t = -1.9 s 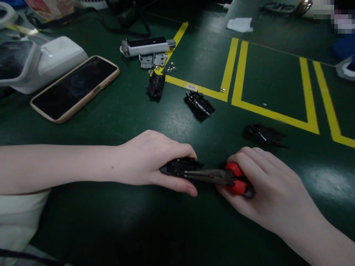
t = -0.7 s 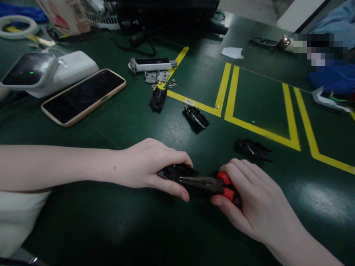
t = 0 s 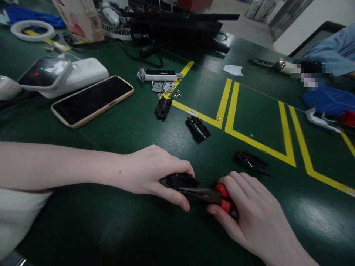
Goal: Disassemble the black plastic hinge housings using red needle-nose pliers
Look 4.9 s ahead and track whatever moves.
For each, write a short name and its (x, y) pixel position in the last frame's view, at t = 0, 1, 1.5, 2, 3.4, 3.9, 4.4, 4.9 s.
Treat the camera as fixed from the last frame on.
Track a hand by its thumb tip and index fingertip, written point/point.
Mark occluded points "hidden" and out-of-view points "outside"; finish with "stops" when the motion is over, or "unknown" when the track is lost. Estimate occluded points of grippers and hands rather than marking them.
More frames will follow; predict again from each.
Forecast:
left hand: (188, 213)/(189, 182) (184, 217)/(189, 183) (187, 215)/(189, 184) (184, 215)/(187, 183) (184, 218)/(188, 185) (181, 220)/(188, 184) (184, 216)/(188, 185) (181, 220)/(187, 186)
right hand: (205, 201)/(219, 192) (209, 197)/(217, 184) (209, 198)/(216, 187) (210, 197)/(219, 196) (211, 199)/(218, 191) (210, 198)/(219, 195) (212, 199)/(219, 197) (209, 198)/(217, 190)

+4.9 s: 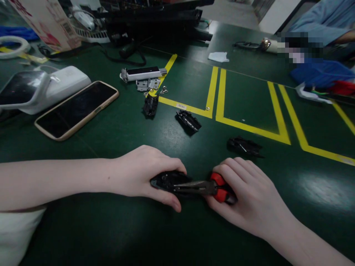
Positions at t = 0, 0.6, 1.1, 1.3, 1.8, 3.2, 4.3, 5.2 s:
red needle-nose pliers: (215, 188) (216, 189) (219, 187) (218, 182) (227, 180) (228, 181) (228, 181) (234, 184)
black plastic hinge housing: (170, 181) (169, 182) (174, 177) (178, 169) (184, 165) stops
left hand: (179, 214)/(183, 180) (180, 214)/(183, 181) (185, 209)/(187, 179) (192, 195)/(193, 173) (198, 191)/(196, 170) (193, 194)/(197, 170) stops
right hand: (207, 188)/(214, 179) (206, 189)/(215, 182) (208, 188)/(219, 184) (209, 183)/(223, 182) (217, 180)/(230, 181) (217, 179)/(225, 174) (218, 181)/(228, 181) (223, 185)/(235, 186)

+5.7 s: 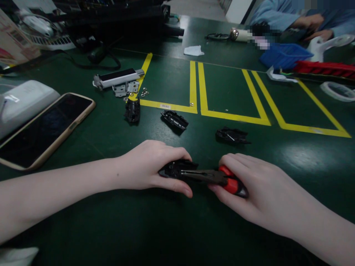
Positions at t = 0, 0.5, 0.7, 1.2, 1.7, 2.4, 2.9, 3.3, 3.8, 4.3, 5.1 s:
red needle-nose pliers: (225, 178) (224, 178) (222, 176) (257, 156) (238, 186) (251, 193) (242, 185) (236, 187) (249, 192) (238, 189) (229, 190)
black plastic hinge housing: (178, 169) (178, 169) (178, 170) (178, 172) (177, 174) (178, 172) (178, 175) (175, 181) (176, 182) (176, 180) (174, 187)
left hand: (191, 198)/(190, 168) (191, 197)/(190, 168) (192, 198)/(189, 168) (187, 196)/(189, 166) (182, 192)/(190, 167) (180, 189)/(192, 152) (171, 206)/(191, 149) (170, 210)/(182, 162) (169, 207)/(193, 159) (174, 202)/(194, 158) (176, 213)/(183, 166)
right hand: (214, 182)/(224, 182) (213, 182)/(223, 180) (212, 181)/(220, 174) (231, 163)/(230, 156) (228, 191)/(234, 163) (239, 197)/(238, 178) (242, 195)/(240, 172) (237, 199)/(239, 174) (246, 204)/(245, 170) (238, 201)/(232, 174) (231, 199)/(221, 175)

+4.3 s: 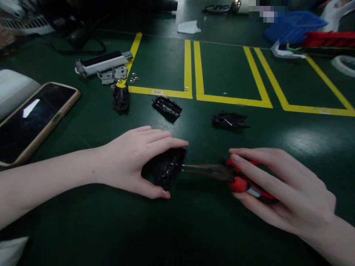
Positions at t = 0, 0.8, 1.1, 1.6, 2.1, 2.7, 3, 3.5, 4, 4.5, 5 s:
red needle-nose pliers: (234, 174) (225, 176) (225, 176) (225, 176) (225, 174) (225, 174) (228, 177) (228, 184) stops
black plastic hinge housing: (170, 168) (168, 175) (168, 175) (168, 175) (168, 175) (169, 173) (169, 175) (169, 186) (170, 183) (168, 186) (168, 187)
left hand: (168, 190)/(188, 145) (171, 200)/(178, 154) (170, 200)/(178, 153) (170, 199)/(179, 153) (170, 200)/(179, 154) (172, 200)/(179, 151) (172, 203)/(184, 151) (171, 222)/(181, 164) (176, 215)/(183, 160) (171, 218)/(183, 164) (172, 221)/(182, 165)
right hand: (235, 186)/(227, 159) (228, 185)/(217, 161) (229, 184)/(217, 160) (228, 185)/(219, 160) (229, 184)/(219, 159) (228, 183)/(219, 161) (229, 182)/(221, 162) (224, 189)/(218, 165) (225, 192)/(217, 163) (223, 191)/(219, 166) (225, 190)/(219, 166)

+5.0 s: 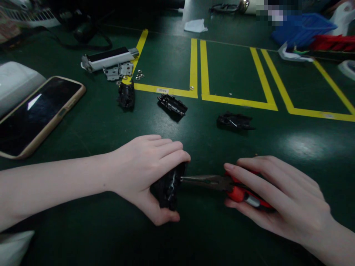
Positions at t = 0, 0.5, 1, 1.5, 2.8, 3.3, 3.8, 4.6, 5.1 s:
red needle-nose pliers: (234, 185) (233, 182) (230, 180) (233, 181) (232, 182) (232, 177) (237, 179) (239, 182) (244, 181)
black plastic hinge housing: (172, 185) (173, 182) (173, 182) (173, 180) (173, 180) (174, 179) (175, 175) (169, 167) (173, 173)
left hand: (175, 219)/(186, 165) (176, 216)/(186, 162) (175, 212)/(185, 162) (178, 217)/(186, 161) (178, 215)/(186, 160) (177, 211)/(191, 156) (178, 210)/(190, 149) (181, 188)/(177, 162) (183, 191)/(187, 166)
right hand: (228, 191)/(224, 167) (229, 190)/(223, 166) (226, 190)/(221, 164) (230, 188)/(223, 164) (228, 189)/(222, 166) (229, 187)/(225, 161) (233, 189)/(229, 159) (232, 189)/(231, 161) (239, 192)/(242, 156)

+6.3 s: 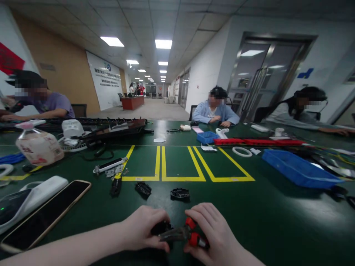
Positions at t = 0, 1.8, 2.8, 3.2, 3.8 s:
red needle-nose pliers: (188, 233) (195, 215) (188, 219) stops
black plastic hinge housing: (161, 228) (157, 214) (156, 219) stops
left hand: (171, 258)/(167, 225) (167, 229)/(169, 210) (164, 236)/(168, 214) (164, 232)/(167, 211) (164, 232)/(167, 212)
right hand: (184, 241)/(185, 214) (191, 219)/(186, 198) (185, 225)/(179, 203) stops

